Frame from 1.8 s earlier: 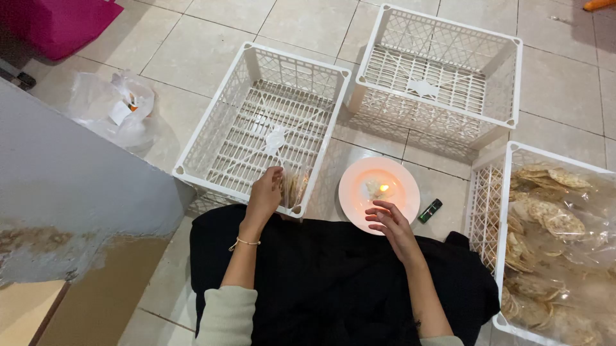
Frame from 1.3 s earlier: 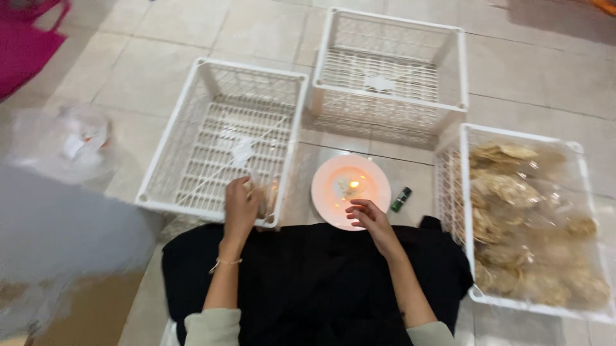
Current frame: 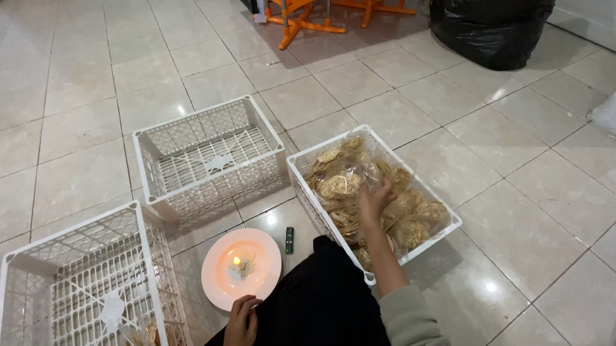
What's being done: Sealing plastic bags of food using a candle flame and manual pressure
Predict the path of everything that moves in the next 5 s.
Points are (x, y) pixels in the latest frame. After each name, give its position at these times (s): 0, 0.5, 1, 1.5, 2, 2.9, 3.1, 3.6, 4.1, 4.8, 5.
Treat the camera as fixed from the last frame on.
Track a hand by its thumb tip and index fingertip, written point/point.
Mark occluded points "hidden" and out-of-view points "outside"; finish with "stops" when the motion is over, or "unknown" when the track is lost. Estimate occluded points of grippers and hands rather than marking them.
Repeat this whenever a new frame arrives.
clear plastic bag of round crackers: (341, 185) (337, 194) (259, 293) (247, 310) (253, 314) (256, 310) (255, 308) (254, 306) (259, 302) (257, 308) (260, 309)
left hand: (254, 306)/(262, 298) (255, 306)/(263, 299) (240, 293)/(216, 267) (240, 291)/(239, 302) (250, 301)/(247, 294) (252, 297)/(249, 293) (247, 296)/(248, 294) (227, 297)/(234, 292) (235, 295)/(231, 293) (232, 295)/(229, 294) (230, 295)/(229, 294)
right hand: (364, 181)/(381, 179) (342, 179)/(344, 176) (263, 254)/(263, 255) (238, 293)/(241, 282) (244, 287)/(248, 287) (245, 287)/(245, 278) (247, 295)/(240, 266) (256, 287)/(253, 281) (257, 281)/(255, 279) (253, 286)/(253, 282) (258, 283)/(258, 281)

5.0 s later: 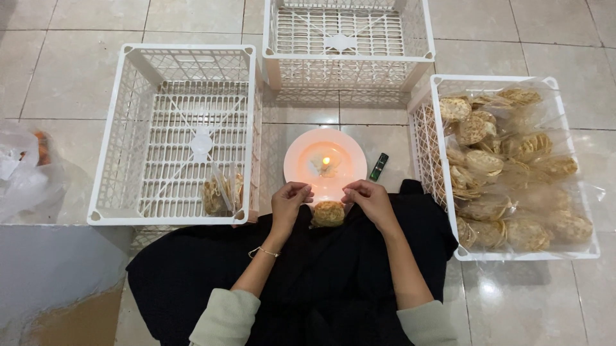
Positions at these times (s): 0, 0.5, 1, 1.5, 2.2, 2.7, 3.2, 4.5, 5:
left hand: (311, 187)/(308, 185) (308, 186)/(304, 179) (320, 195)/(317, 180) (314, 190)/(314, 187) (316, 189)/(316, 186) (336, 188)/(333, 189) (333, 192)/(330, 191) (330, 196)/(327, 204) (327, 195)/(326, 203)
right hand: (344, 192)/(343, 189) (350, 185)/(354, 170) (348, 187)/(347, 175) (345, 188)/(346, 183) (348, 186)/(347, 181) (346, 188)/(346, 183) (344, 189)/(344, 181) (338, 199)/(336, 192) (335, 200)/(335, 195)

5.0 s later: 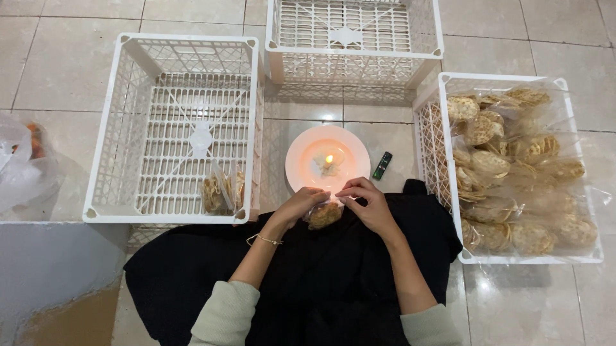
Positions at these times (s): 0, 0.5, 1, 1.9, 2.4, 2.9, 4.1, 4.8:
left hand: (330, 194)/(328, 202) (330, 199)/(326, 200) (329, 197)/(326, 199) (327, 193)/(328, 199) (331, 199)/(329, 197) (332, 199)/(330, 196) (315, 184)/(310, 181) (308, 180)/(309, 180)
right hand: (338, 200)/(338, 195) (338, 195)/(336, 193) (340, 195)/(338, 189) (334, 200)/(334, 196) (334, 196)/(334, 192) (338, 195)/(339, 190) (347, 183)/(344, 182) (347, 181)/(344, 181)

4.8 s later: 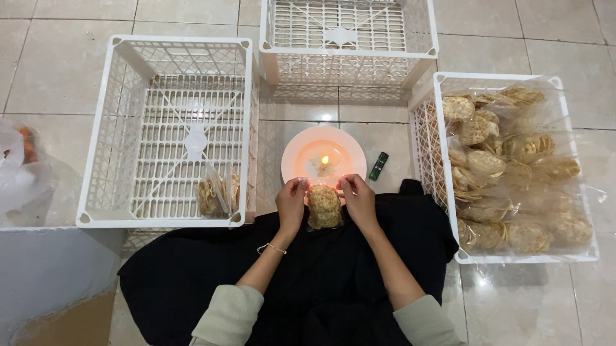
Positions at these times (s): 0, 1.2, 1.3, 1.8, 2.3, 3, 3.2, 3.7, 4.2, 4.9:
clear plastic bag of round crackers: (324, 205) (320, 210) (320, 209) (319, 210) (318, 210) (317, 202) (313, 202) (310, 198) (306, 196) (303, 192)
left hand: (305, 180)/(305, 180) (299, 185)/(303, 187) (298, 185)/(302, 188) (299, 184)/(304, 189) (298, 185)/(301, 187) (295, 177)/(296, 178) (291, 175)/(294, 177) (287, 171)/(285, 175) (285, 171)/(282, 174) (284, 169)/(277, 170)
right hand: (343, 180)/(340, 181) (334, 187)/(333, 189) (335, 186)/(333, 188) (332, 188)/(330, 190) (335, 189)/(334, 189) (335, 178)/(332, 180) (330, 177)/(328, 178) (326, 172)/(323, 173) (321, 170)/(319, 171) (321, 167)/(319, 169)

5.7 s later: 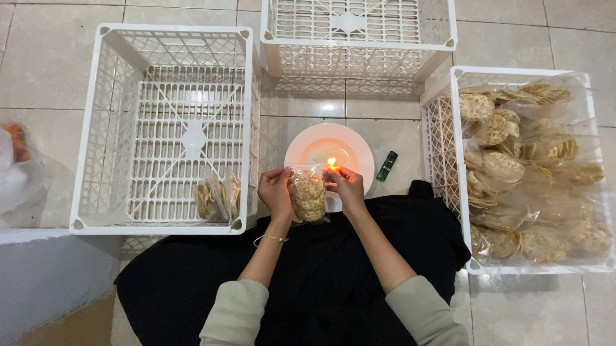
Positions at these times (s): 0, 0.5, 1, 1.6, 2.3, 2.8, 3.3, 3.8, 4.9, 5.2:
clear plastic bag of round crackers: (308, 195) (309, 194) (314, 193) (316, 194) (320, 195) (321, 200) (315, 212) stops
left hand: (289, 167)/(282, 172) (292, 166)/(284, 169) (296, 164)/(288, 167) (299, 164)/(290, 167) (303, 165)/(294, 167) (304, 171)/(295, 173) (296, 185)/(288, 187) (296, 184)/(289, 187) stops
right hand: (327, 169)/(325, 171) (331, 169)/(327, 173) (334, 169)/(331, 173) (338, 170)/(334, 171) (343, 170)/(338, 173) (344, 177)/(339, 179) (338, 193)/(335, 191) (342, 192)/(342, 184) (336, 187)/(341, 179) (331, 193)/(342, 171)

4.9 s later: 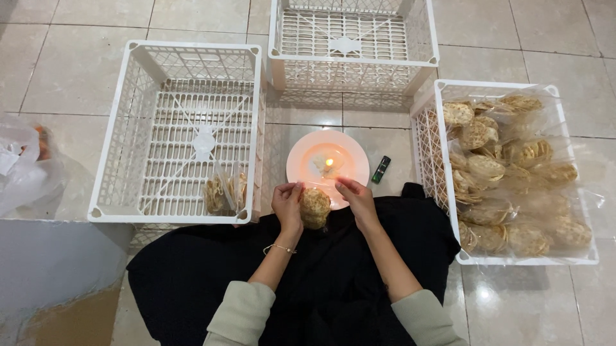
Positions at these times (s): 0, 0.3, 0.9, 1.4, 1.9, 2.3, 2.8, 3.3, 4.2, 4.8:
clear plastic bag of round crackers: (315, 207) (316, 207) (317, 207) (317, 201) (317, 196) (318, 194) (317, 192) (318, 192) (321, 192) (323, 192)
left hand: (300, 182)/(292, 184) (302, 182)/(294, 184) (302, 181)/(296, 183) (298, 174)/(292, 178) (300, 169)/(293, 172) (300, 167)/(292, 170) (301, 165)/(293, 167) (301, 164)/(294, 167) (305, 165)/(298, 168) (308, 165)/(300, 167)
right hand: (334, 182)/(338, 177) (330, 188)/(339, 170) (338, 181)/(343, 169) (334, 180)/(333, 179) (334, 174)/(333, 174) (334, 170)/(332, 173) (336, 170)/(333, 173) (336, 170)/(334, 172) (339, 170)/(337, 172) (342, 169)/(340, 172)

